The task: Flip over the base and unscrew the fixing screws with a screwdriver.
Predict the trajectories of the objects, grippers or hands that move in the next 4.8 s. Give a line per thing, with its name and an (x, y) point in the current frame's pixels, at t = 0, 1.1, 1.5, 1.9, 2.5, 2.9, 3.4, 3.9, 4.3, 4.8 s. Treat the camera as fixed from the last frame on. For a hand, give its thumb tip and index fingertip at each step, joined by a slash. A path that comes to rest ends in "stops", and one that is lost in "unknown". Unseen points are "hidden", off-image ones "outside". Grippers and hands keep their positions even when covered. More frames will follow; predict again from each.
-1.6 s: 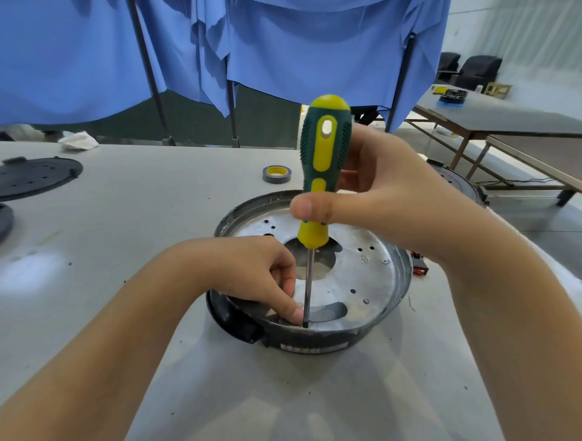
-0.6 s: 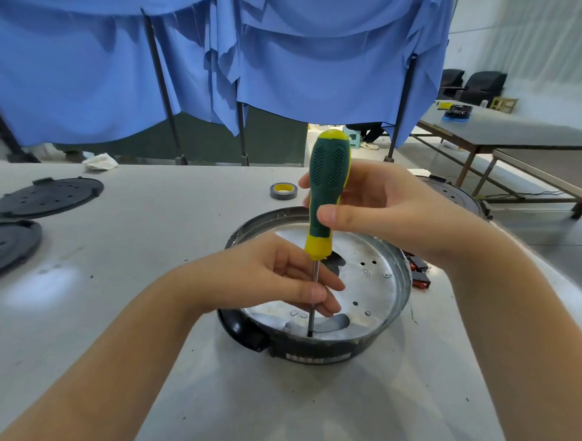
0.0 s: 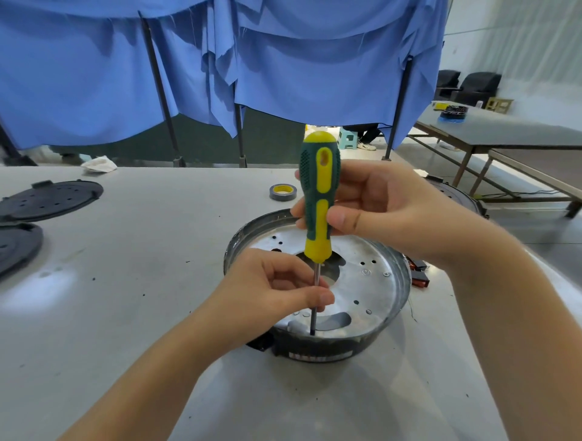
left hand: (332, 302)/(326, 295) (331, 304)/(329, 299) (340, 312)/(319, 303) (330, 306)/(331, 296) (333, 305)/(326, 297) (335, 306)/(323, 295) (331, 305)/(320, 297) (325, 300)/(330, 295) (324, 295)/(334, 286) (327, 296)/(335, 288)
right hand: (319, 222)/(299, 188) (309, 229)/(298, 201) (320, 230)/(299, 186) (323, 222)/(305, 179) (320, 232)/(305, 190) (313, 249)/(296, 202) (314, 253)/(292, 209) (325, 251)/(293, 197) (327, 238)/(295, 194) (329, 243)/(299, 197)

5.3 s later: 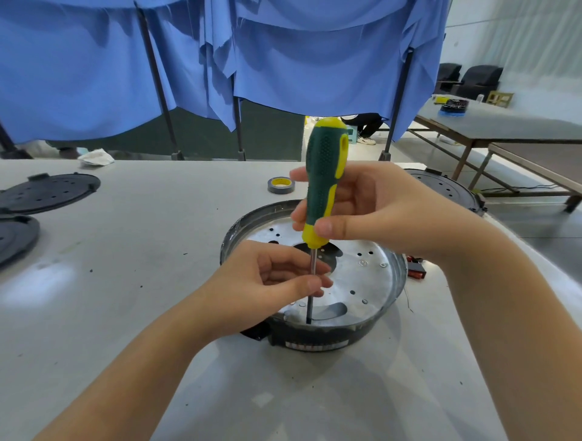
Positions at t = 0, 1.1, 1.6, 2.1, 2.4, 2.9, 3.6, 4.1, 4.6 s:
green and yellow screwdriver: (320, 202) (324, 205) (330, 206) (321, 206) (312, 203) (321, 199) (317, 201) (289, 182) (228, 163)
left hand: (323, 285)/(331, 275) (330, 292)/(335, 287) (335, 300)/(326, 292) (326, 302)/(334, 293) (335, 305)/(317, 297) (337, 295)/(319, 291) (326, 293)/(326, 285) (303, 261)/(316, 258) (271, 225)/(278, 224)
right hand: (316, 232)/(292, 184) (326, 236)/(288, 184) (326, 247)/(288, 197) (322, 244)/(285, 197) (305, 243)/(284, 201) (303, 239)/(282, 192) (318, 240)/(287, 193) (311, 238)/(284, 192) (301, 309)/(292, 306)

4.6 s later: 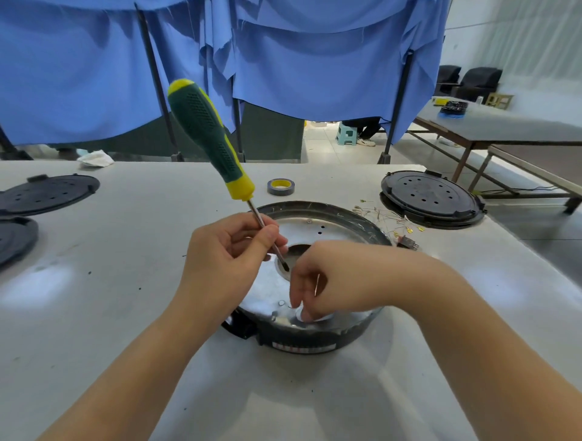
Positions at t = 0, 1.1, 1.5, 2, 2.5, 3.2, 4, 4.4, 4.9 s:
green and yellow screwdriver: (227, 166) (253, 177) (253, 177) (255, 177) (256, 178) (257, 178) (257, 178) (255, 161) (368, 168)
long silver screw: hidden hidden hidden (297, 322) (319, 277) (413, 257) (420, 283) (416, 284) (416, 284)
left hand: (271, 227)/(278, 227) (280, 243)/(287, 244) (281, 243)/(287, 246) (281, 243)/(287, 245) (282, 245)/(287, 246) (281, 244)/(287, 246) (283, 244)/(289, 245) (288, 237)/(294, 236) (341, 324)/(315, 295)
right hand: (300, 312)/(291, 309) (291, 318)/(290, 319) (292, 311)/(284, 321) (293, 308)/(284, 318) (316, 264)/(314, 270) (423, 247)/(419, 256) (425, 276)/(435, 281) (308, 200)/(307, 178) (335, 151)/(335, 153)

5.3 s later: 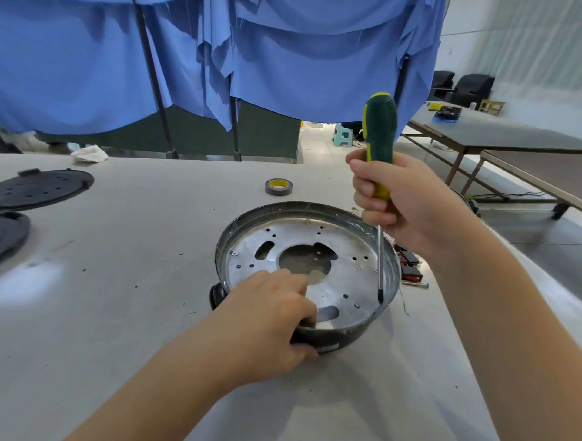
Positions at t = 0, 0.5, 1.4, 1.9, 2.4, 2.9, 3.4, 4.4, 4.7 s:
green and yellow screwdriver: (380, 177) (383, 210) (319, 322) (322, 318) (405, 284) (442, 261) (438, 257) (381, 258) (395, 252)
round black base with metal plate: (307, 275) (289, 253) (281, 224) (280, 227) (281, 229) (289, 247) (293, 273) (274, 287) (271, 288)
small metal nut: hidden (296, 348) hidden hidden hidden hidden (427, 284) hidden hidden
left hand: (330, 345)/(318, 322) (323, 313)/(286, 306) (298, 268)/(268, 269) (304, 272)/(270, 274) (304, 280)/(271, 281) (316, 305)/(285, 303) (323, 350)/(281, 324) (317, 290)/(304, 282) (344, 354)/(324, 276)
right hand: (348, 167)/(348, 166) (345, 222)/(367, 233) (302, 340)/(317, 337) (300, 335)/(319, 332) (386, 305)/(385, 300) (433, 275)/(435, 273) (418, 272)/(424, 271) (362, 268)/(359, 272) (355, 266)/(361, 271)

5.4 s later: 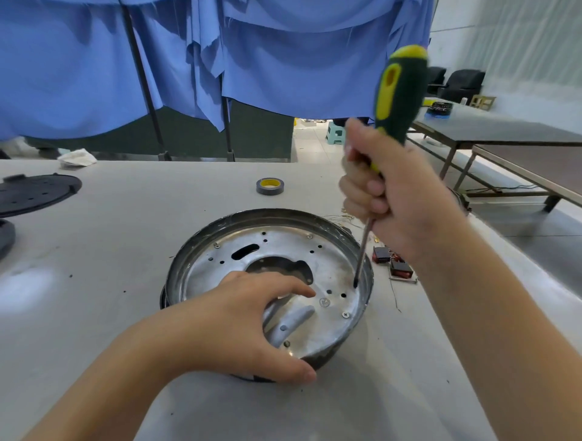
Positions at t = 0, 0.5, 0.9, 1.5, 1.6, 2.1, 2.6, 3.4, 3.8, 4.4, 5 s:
green and yellow screwdriver: (386, 145) (358, 186) (356, 192) (342, 196) (343, 196) (353, 196) (348, 197) (336, 198) (341, 198) (348, 200) (351, 202)
left hand: (316, 384)/(327, 285) (304, 373)/(319, 289) (304, 374)/(318, 288) (322, 332)/(317, 296) (320, 333)/(317, 305) (318, 318)/(317, 308) (336, 307)/(326, 293) (339, 258)/(352, 263) (341, 263)/(353, 265) (346, 265)/(354, 269) (354, 271)/(348, 270)
right hand: (342, 129)/(354, 162) (322, 169)/(353, 200) (318, 178)/(352, 207) (301, 191)/(331, 215) (303, 190)/(328, 214) (310, 190)/(346, 213) (307, 208)/(337, 229) (322, 199)/(333, 180) (331, 217)/(336, 189) (347, 213)/(328, 191) (348, 211)/(324, 175)

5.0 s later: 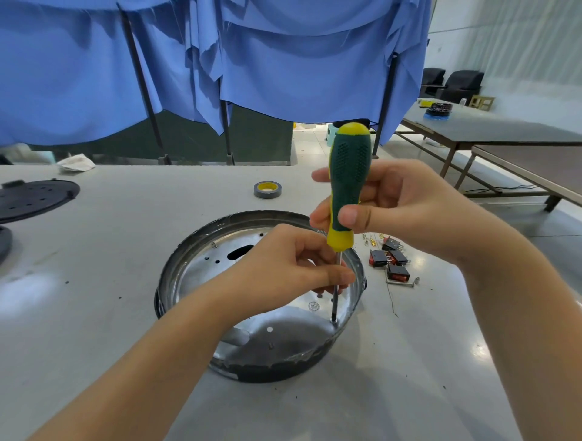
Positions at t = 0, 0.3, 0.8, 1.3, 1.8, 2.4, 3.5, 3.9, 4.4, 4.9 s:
left hand: (348, 276)/(342, 275) (349, 281)/(350, 274) (345, 280)/(358, 276) (354, 285)/(348, 282) (345, 283)/(358, 271) (348, 287)/(348, 281) (345, 289)/(346, 282) (343, 293)/(357, 279) (354, 295)/(345, 288) (346, 290)/(362, 277)
right hand: (339, 217)/(316, 181) (347, 211)/(315, 189) (338, 219)/(327, 189) (349, 215)/(318, 186) (355, 208)/(326, 173) (349, 218)/(325, 177) (333, 232)/(313, 194) (342, 228)/(310, 184) (330, 240)/(318, 212) (355, 233)/(317, 186)

